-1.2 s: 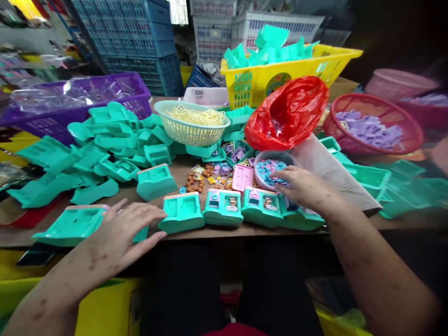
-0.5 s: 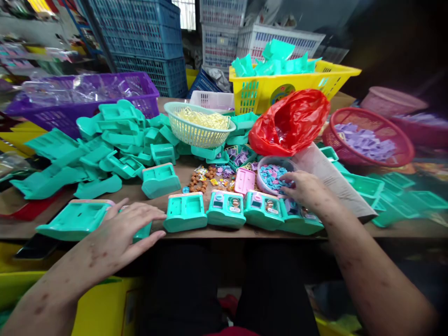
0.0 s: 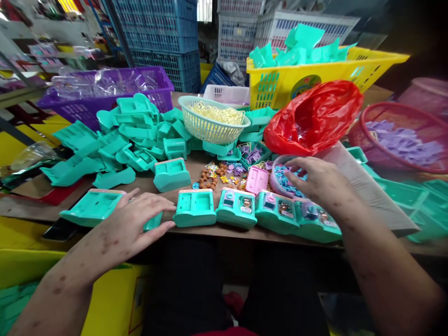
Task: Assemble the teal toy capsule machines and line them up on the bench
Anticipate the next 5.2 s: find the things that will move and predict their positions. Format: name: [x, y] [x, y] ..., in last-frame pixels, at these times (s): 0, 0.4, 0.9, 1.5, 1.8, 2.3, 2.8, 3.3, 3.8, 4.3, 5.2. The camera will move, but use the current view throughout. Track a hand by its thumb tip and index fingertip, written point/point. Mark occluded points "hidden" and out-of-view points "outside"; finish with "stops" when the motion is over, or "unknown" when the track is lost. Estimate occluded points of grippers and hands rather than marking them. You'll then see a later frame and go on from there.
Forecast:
left hand: [173, 225]/[176, 214] [169, 225]/[174, 213] [165, 227]/[171, 213] [163, 226]/[171, 212] [162, 226]/[170, 212] [165, 226]/[173, 213] [166, 226]/[171, 214] [167, 227]/[174, 214] [165, 228]/[171, 214] [165, 229]/[171, 214] [168, 234]/[169, 221]
right hand: [285, 174]/[284, 168] [249, 162]/[245, 160] [243, 170]/[239, 164] [255, 159]/[253, 154] [244, 158]/[244, 154] [241, 164]/[237, 156] [233, 171]/[231, 168] [231, 171]/[232, 172] stops

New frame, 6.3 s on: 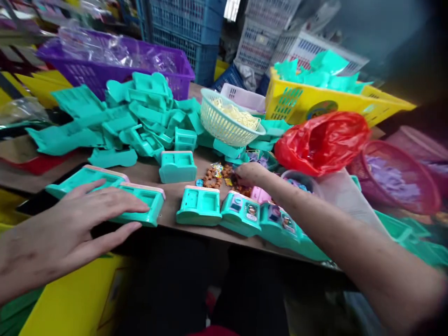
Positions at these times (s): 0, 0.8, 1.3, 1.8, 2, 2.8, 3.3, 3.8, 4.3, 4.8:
small lilac dispenser insert: hidden [216, 183] [192, 195] [192, 195] [193, 196] hidden hidden hidden hidden hidden
left hand: [126, 223]/[144, 211] [219, 186]/[221, 181] [192, 196]/[195, 196] [191, 197]/[191, 199] [192, 198]/[190, 201] [194, 202]/[191, 197] [193, 198]/[186, 201] [195, 198]/[183, 200] [196, 199]/[187, 203] [199, 199]/[188, 202]
right hand: [236, 183]/[237, 177] [214, 177]/[217, 174] [196, 234]/[198, 209] [193, 226]/[200, 206] [193, 225]/[199, 206] [192, 226]/[201, 206] [191, 226]/[201, 205] [192, 226]/[199, 210] [262, 245]/[254, 234] [312, 218]/[302, 213]

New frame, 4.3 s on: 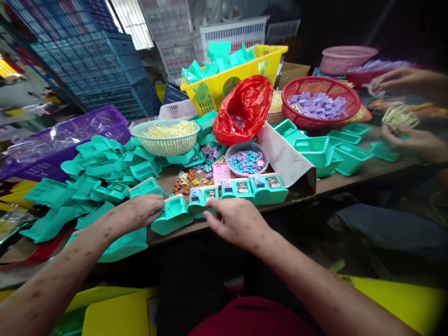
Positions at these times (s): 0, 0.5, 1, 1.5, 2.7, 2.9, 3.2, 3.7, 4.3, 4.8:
teal toy capsule machine body: [172, 214] [168, 213] [166, 211] [155, 210] [146, 216] [147, 216] [149, 215] [150, 214] [157, 211] [160, 212]
left hand: [163, 210]/[159, 216] [162, 209]/[158, 215] [160, 214]/[158, 215] [144, 224]/[146, 223] [155, 216]/[158, 206] [154, 219]/[161, 208] [150, 221]/[161, 208] unknown
right hand: [207, 215]/[207, 211] [240, 176]/[239, 176] [231, 146]/[234, 146] [219, 158]/[222, 161] [167, 218]/[157, 210] [168, 217]/[158, 203] [170, 217]/[159, 202] [170, 220]/[159, 213] [170, 220]/[164, 220] [170, 219]/[165, 221]

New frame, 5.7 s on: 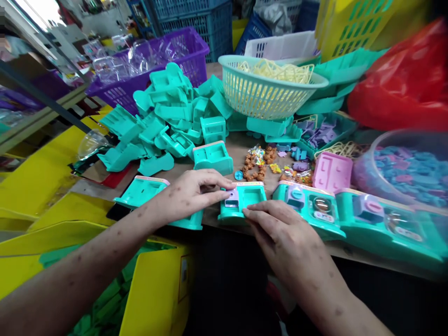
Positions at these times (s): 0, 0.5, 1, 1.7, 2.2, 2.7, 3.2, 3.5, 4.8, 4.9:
teal toy capsule machine body: [242, 202] [239, 199] [238, 202] [237, 206] [237, 206] [238, 206] [238, 205] [238, 201] [234, 211] [233, 211]
left hand: [231, 195]/[237, 190] [234, 194]/[236, 187] [236, 192]/[236, 188] [224, 207]/[236, 189] [231, 200]/[229, 192] [234, 190]/[237, 184] [237, 198]/[235, 190] [236, 194]/[233, 177] [231, 197]/[229, 187] [228, 188]/[227, 180]
right hand: [250, 217]/[242, 215] [255, 216]/[232, 192] [253, 220]/[232, 194] [249, 216]/[236, 198] [249, 215]/[235, 203] [250, 215]/[235, 204] [250, 216]/[235, 204] [251, 215]/[234, 204] [247, 216]/[226, 188] [243, 224]/[226, 193]

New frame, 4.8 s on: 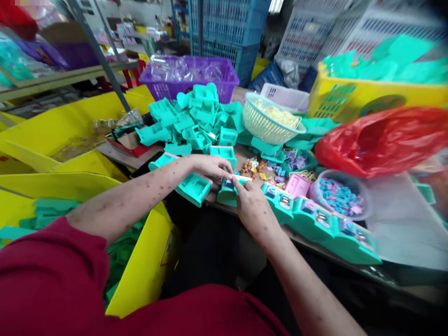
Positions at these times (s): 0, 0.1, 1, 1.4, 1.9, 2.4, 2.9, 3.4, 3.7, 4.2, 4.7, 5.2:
teal toy capsule machine body: [233, 190] [233, 189] [241, 187] [241, 188] [241, 188] [241, 188] [240, 185] stops
small pink knob: hidden hidden hidden hidden hidden [249, 180] [236, 176] stops
left hand: [235, 179]/[232, 176] [235, 173]/[233, 171] [235, 191]/[237, 178] [235, 200]/[247, 178] [241, 184]/[244, 178] [252, 184]/[253, 180] [239, 177]/[239, 175] [238, 178]/[237, 175] [238, 176]/[235, 175] [239, 177]/[237, 174] [234, 177]/[240, 175] [239, 179]/[237, 175]
right hand: [242, 194]/[232, 174] [239, 195]/[234, 174] [349, 194]/[345, 185] [333, 194]/[329, 188] [337, 180]/[335, 178] [252, 183]/[247, 173] [246, 199]/[240, 191] stops

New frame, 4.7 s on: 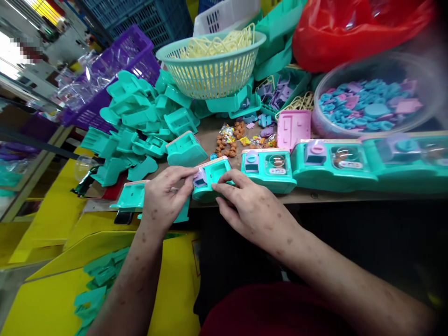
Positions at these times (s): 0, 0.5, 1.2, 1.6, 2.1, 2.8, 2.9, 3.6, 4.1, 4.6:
left hand: [193, 178]/[198, 170] [198, 177]/[197, 172] [201, 176]/[197, 172] [201, 175]/[197, 174] [199, 175]/[199, 176] [197, 175]/[201, 176] [199, 176]/[202, 177] [196, 179]/[202, 179] [205, 155]/[210, 148] [231, 154]/[235, 154]
right hand: [221, 196]/[212, 189] [221, 197]/[213, 189] [221, 197]/[213, 189] [221, 197]/[213, 188] [220, 200]/[213, 188] [224, 207]/[213, 184] [224, 206]/[213, 184] [223, 207]/[213, 186] [224, 214]/[206, 188] [231, 216]/[210, 192]

